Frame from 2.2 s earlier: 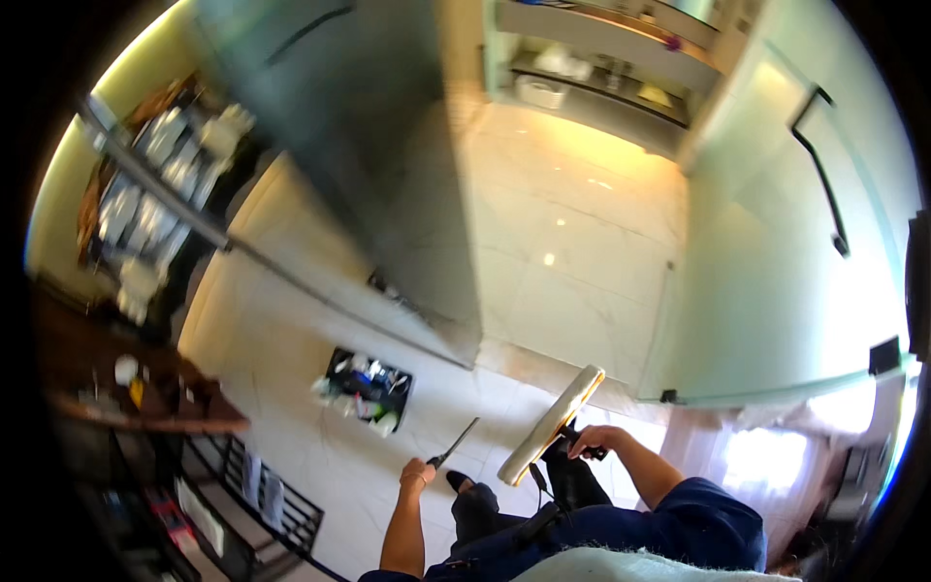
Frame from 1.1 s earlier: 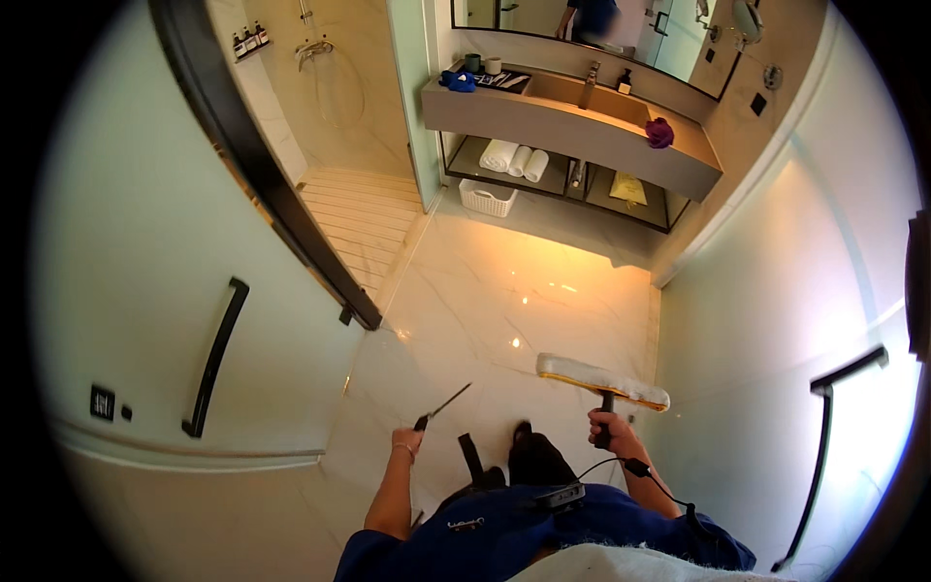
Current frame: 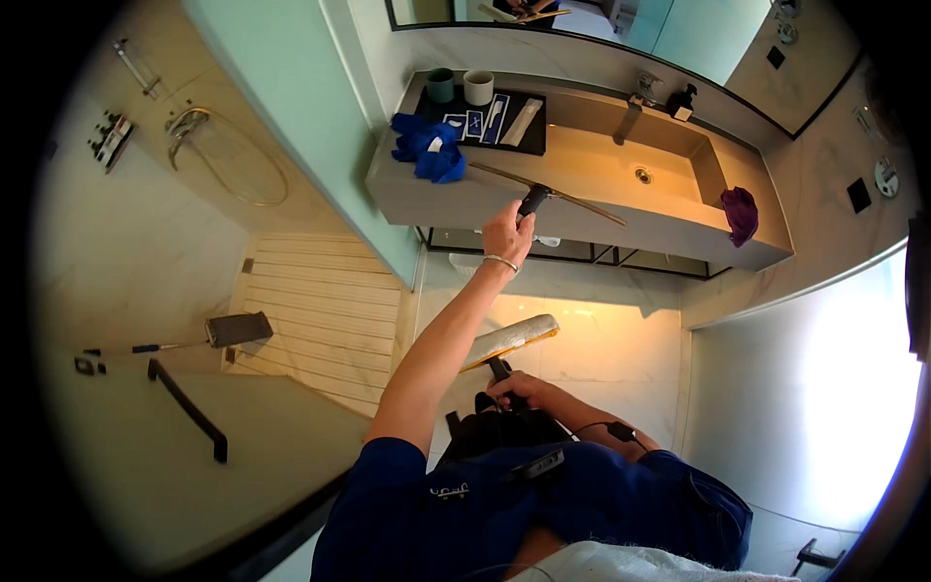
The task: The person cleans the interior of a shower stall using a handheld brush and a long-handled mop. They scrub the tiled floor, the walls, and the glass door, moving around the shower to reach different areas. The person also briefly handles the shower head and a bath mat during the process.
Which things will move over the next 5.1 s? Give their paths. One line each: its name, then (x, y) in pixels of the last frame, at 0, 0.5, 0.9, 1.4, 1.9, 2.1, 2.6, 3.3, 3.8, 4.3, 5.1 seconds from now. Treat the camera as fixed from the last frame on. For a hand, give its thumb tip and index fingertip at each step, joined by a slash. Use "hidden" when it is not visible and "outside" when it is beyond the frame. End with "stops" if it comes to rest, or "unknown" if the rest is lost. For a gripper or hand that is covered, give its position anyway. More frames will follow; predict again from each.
T-shaped window scrubber with white and yellow sleeve: (498, 348) (423, 321) (357, 292) (267, 237) (240, 220) (209, 220) (166, 214) (166, 219) (169, 234) (167, 257) (180, 305)
black-handled squeegee: (540, 192) (536, 191) (522, 174) (522, 174) hidden hidden hidden hidden hidden hidden hidden
frosted glass shower door with black handle: (218, 444) (218, 444) (218, 444) (163, 434) (177, 453) (191, 476) (196, 497) (401, 431) (548, 354) stops
left hand: (531, 214)/(521, 204) (534, 226)/(524, 216) (293, 262)/(283, 255) (202, 344)/(195, 346) (195, 389)/(193, 393) (204, 407)/(204, 414) (222, 378)/(224, 384) (233, 371)/(238, 375) (234, 366)/(238, 369) (231, 336)/(236, 338) (292, 211)/(302, 213)
right hand: (490, 393)/(491, 390) (460, 339)/(462, 339) (372, 321)/(376, 320) (264, 263)/(273, 267) (234, 243)/(242, 247) (206, 241)/(213, 243) (166, 229)/(171, 230) (169, 226)/(172, 227) (171, 243)/(177, 243) (175, 255)/(177, 254) (182, 296)/(184, 293)

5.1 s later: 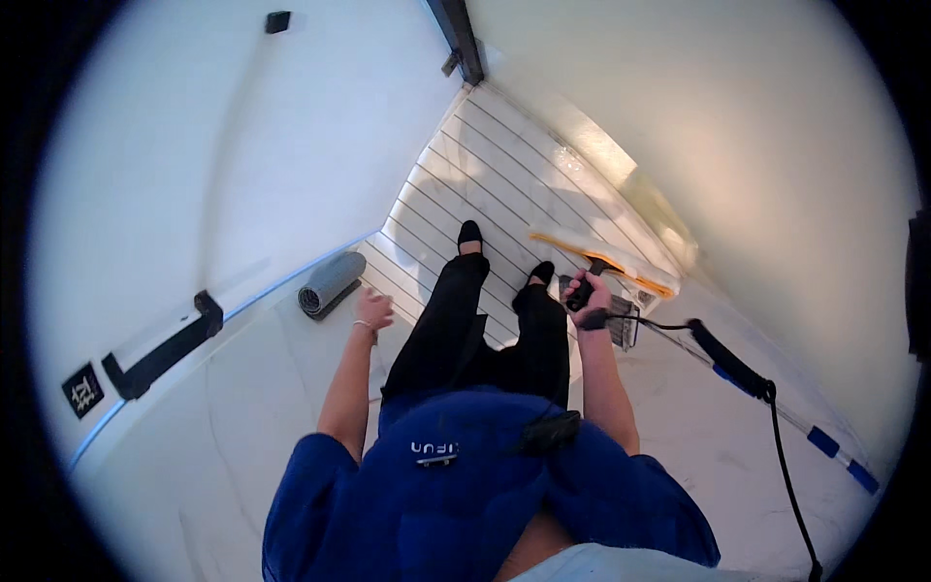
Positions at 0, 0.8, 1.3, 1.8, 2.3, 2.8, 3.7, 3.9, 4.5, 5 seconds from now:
T-shaped window scrubber with white and yellow sleeve: (602, 262) (698, 293) (571, 137) (554, 139) (442, 72) (389, 62) (438, 60) (446, 76) (456, 70) (439, 100)
right hand: (594, 274)/(589, 276) (688, 285)/(688, 285) (538, 152)/(544, 153) (547, 162)/(550, 164) (448, 94)/(455, 99) (390, 45)/(400, 51) (424, 84)/(430, 86) (423, 102)/(431, 100) (429, 87)/(436, 88) (413, 126)/(421, 123)

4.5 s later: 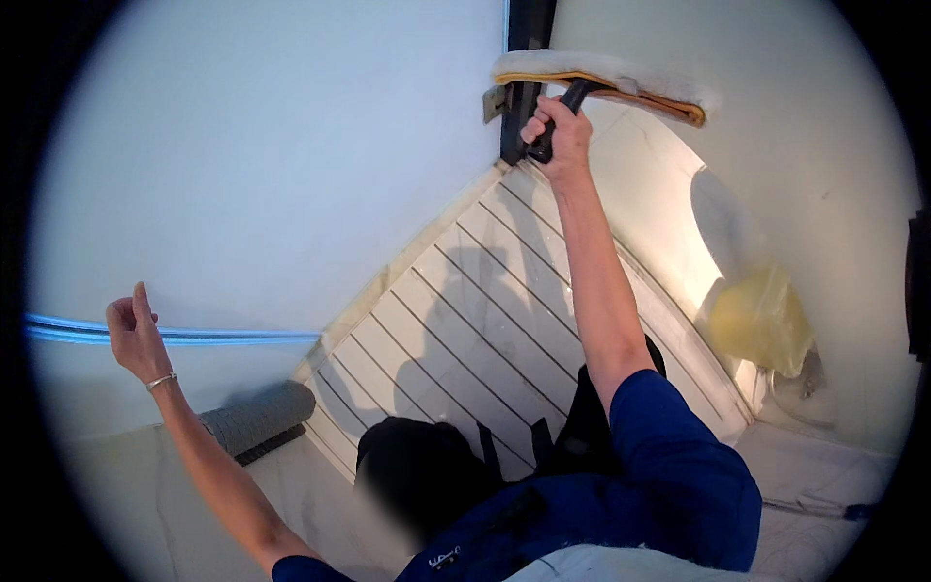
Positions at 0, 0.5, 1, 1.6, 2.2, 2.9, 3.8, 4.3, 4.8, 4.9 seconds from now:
T-shaped window scrubber with white and yellow sleeve: (594, 83) (544, 136) (540, 120) (515, 111) (525, 92) (457, 161) (412, 186) (299, 296) (367, 235) (385, 213)
left hand: (137, 285)/(139, 310) (139, 288)/(140, 313) (133, 294)/(135, 316) (136, 295)/(137, 316) (136, 294)/(138, 317) (135, 295)/(137, 317) outside unknown
right hand: (539, 103)/(550, 109) (487, 171)/(500, 172) (490, 164)/(505, 163) (486, 170)/(499, 165) (491, 163)/(502, 158) (432, 225)/(438, 229) (376, 240)/(379, 237) (327, 329)/(331, 326) (371, 268)/(379, 266) (397, 245)/(404, 242)

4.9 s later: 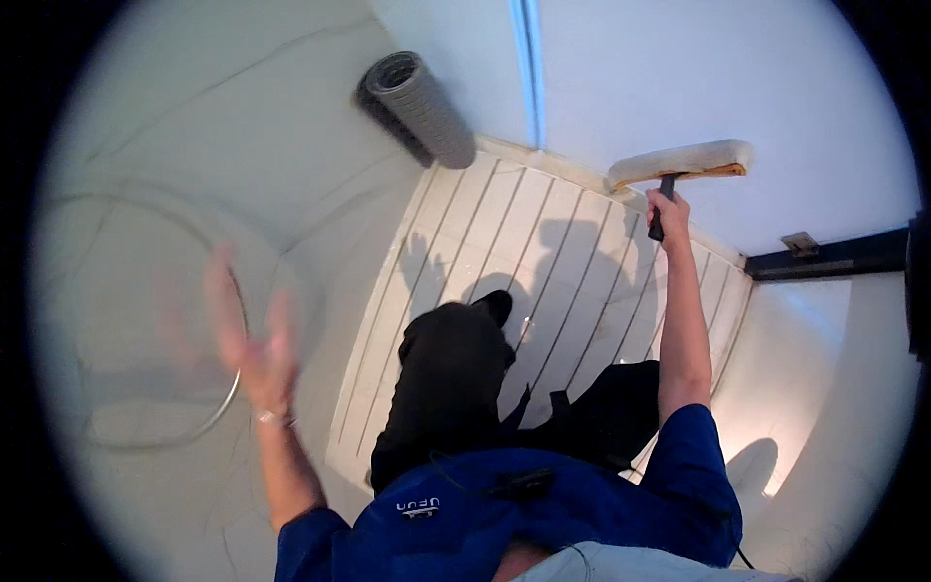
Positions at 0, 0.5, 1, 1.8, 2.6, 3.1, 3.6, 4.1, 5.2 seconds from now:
T-shaped window scrubber with white and yellow sleeve: (675, 166) (573, 137) (678, 206) (516, 108) (404, 25) (463, 89) (644, 177) (692, 231) (801, 257)
rolled gray bath mat: (422, 111) (400, 105) (403, 113) (361, 231) (362, 250) (361, 245) (359, 225) (385, 210) (387, 194)
left hand: (277, 293)/(224, 255) (361, 70)/(337, 57) (368, 105)/(370, 94) (304, 234)/(314, 197) (311, 258)/(319, 224) (310, 248)/(317, 215) (305, 232)/(312, 199) (323, 212)/(331, 183) (305, 203)/(314, 179)
right hand: (651, 191)/(655, 197) (542, 180)/(549, 183) (654, 227)/(656, 234) (488, 148)/(497, 146) (399, 72)/(416, 84) (456, 128)/(469, 140) (632, 205)/(625, 209) (662, 251)/(664, 245) (771, 242)/(764, 244)

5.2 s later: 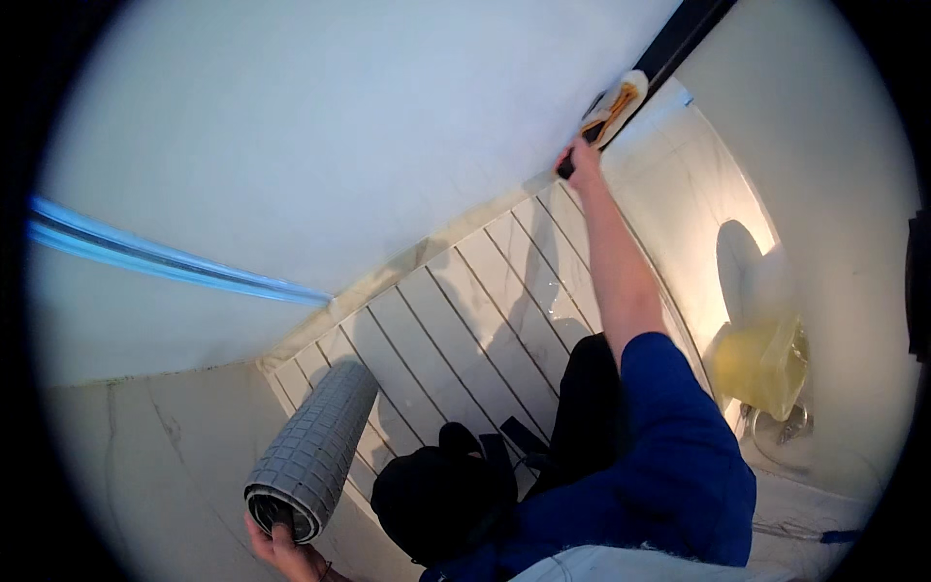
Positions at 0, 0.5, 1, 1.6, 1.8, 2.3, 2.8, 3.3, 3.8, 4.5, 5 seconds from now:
T-shaped window scrubber with white and yellow sleeve: (608, 116) (506, 166) (551, 164) (551, 166) (563, 189) (548, 185) (589, 132) (600, 166) (610, 174) (565, 226) (359, 336)
rolled gray bath mat: (311, 453) (300, 451) (306, 436) (284, 436) (273, 427) (255, 431) (273, 436) (281, 430) (278, 424) (267, 450) (219, 421)
left hand: (287, 524)/(269, 502) (280, 523)/(257, 503) (268, 495)/(241, 473) (251, 487)/(232, 467) (230, 476)/(212, 458) (217, 482)/(198, 465) (229, 486)/(214, 468) (236, 485)/(218, 463) (231, 480)/(214, 458) (223, 515)/(206, 494) (182, 513)/(158, 490)
right hand: (575, 134)/(571, 143) (483, 195)/(472, 221) (523, 181)/(529, 192) (529, 185)/(530, 195) (552, 187)/(548, 196) (540, 198)/(543, 202) (577, 159)/(578, 170) (600, 195)/(594, 202) (614, 200)/(614, 204) (571, 238)/(575, 241) (361, 364)/(363, 335)

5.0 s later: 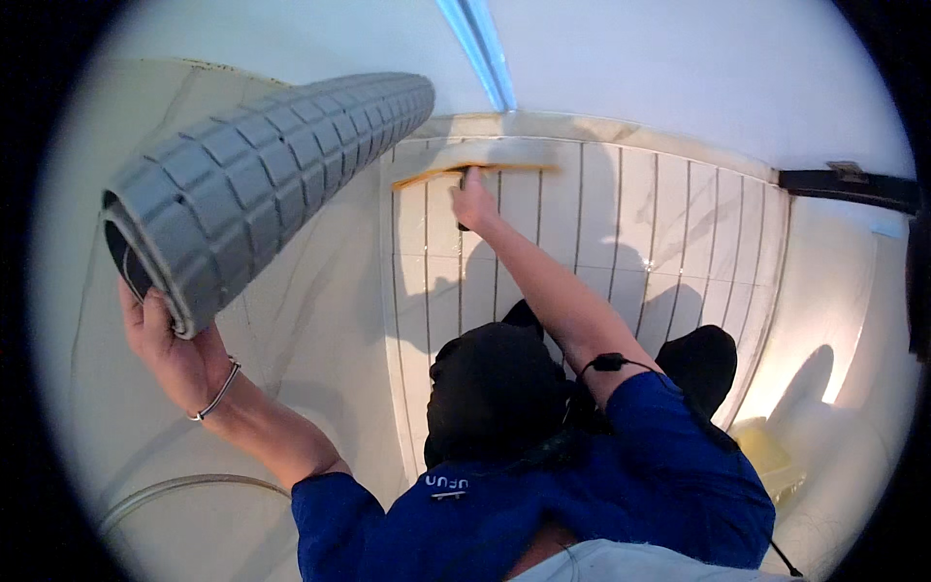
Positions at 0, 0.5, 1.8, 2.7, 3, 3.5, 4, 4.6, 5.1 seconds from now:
T-shaped window scrubber with white and yellow sleeve: (473, 164) (548, 195) (648, 456) (593, 253) (620, 184) (522, 261) (460, 241) (512, 453) (430, 384)
rolled gray bath mat: (262, 182) (358, 129) stops
left hand: (154, 287)/(140, 249) (272, 155)/(272, 137) (581, 17)/outside (703, 379)/(706, 361) (689, 347)/(690, 335) (611, 420)/(599, 414) (482, 546)/(476, 545) outside outside
right hand: (457, 192)/(476, 166) (573, 226)/(562, 200) (638, 482)/(649, 472) (585, 276)/(600, 264) (625, 211)/(628, 201) (537, 285)/(540, 290) (470, 306)/(467, 284) (522, 433)/(510, 428) (461, 381)/(466, 371)

